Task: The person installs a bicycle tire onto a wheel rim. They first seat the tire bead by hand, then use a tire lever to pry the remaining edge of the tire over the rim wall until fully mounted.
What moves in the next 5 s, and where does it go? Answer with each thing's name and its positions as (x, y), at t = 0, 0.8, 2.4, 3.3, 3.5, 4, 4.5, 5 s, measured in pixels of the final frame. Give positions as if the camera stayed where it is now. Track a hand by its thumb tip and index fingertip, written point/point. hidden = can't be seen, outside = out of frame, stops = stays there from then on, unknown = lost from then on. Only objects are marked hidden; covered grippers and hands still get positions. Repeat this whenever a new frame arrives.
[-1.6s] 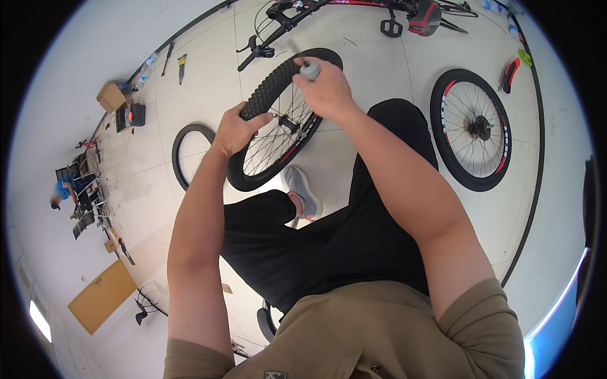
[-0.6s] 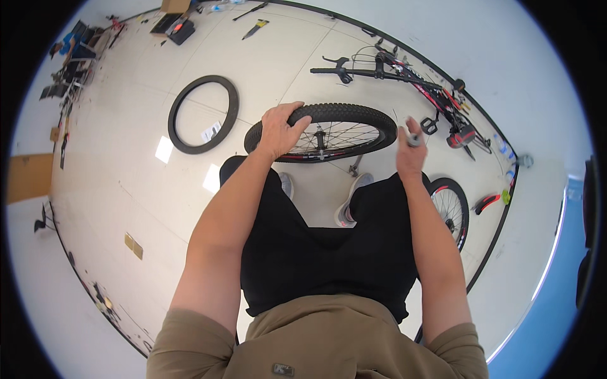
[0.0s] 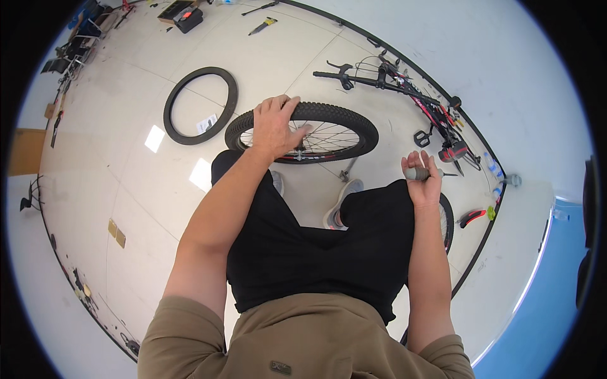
bicycle wheel with knobby black tire: (303, 134) (320, 143) (323, 143) (348, 129) (346, 132) (332, 139) (339, 135) (333, 147)
gray-handled screwdriver: (425, 173) (430, 182) (381, 117) (382, 101) (381, 101) (382, 98) stops
left hand: (308, 123)/(300, 102) (335, 134)/(323, 121) (303, 159)/(300, 167) (334, 131)/(322, 141) (334, 135)/(322, 145) (312, 141)/(306, 150) (315, 124)/(310, 140) (316, 147)/(311, 156)
right hand: (432, 157)/(423, 153) (431, 173)/(428, 172) (383, 114)/(378, 115) (382, 99)/(376, 100) (379, 103)/(374, 102) (379, 98)/(374, 98) stops

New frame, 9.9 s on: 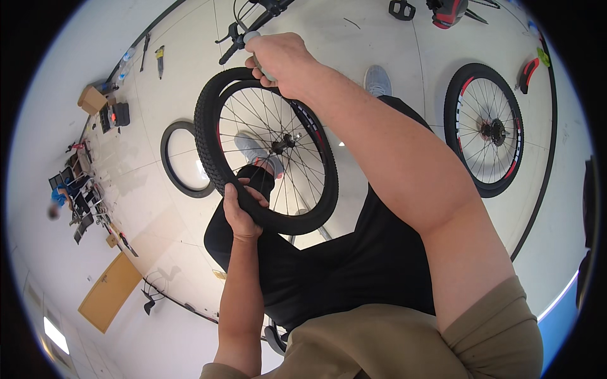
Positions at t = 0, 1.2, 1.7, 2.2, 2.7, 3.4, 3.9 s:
gray-handled screwdriver: (253, 44) (252, 45) (252, 46) (253, 46) (271, 49) (311, 97) (327, 118)
right hand: (248, 50)/(250, 55) (246, 51)/(247, 57) (246, 51)/(249, 57) (247, 52)/(250, 57) (266, 57)/(270, 62) (335, 153)/(334, 153) (321, 149)/(316, 150)

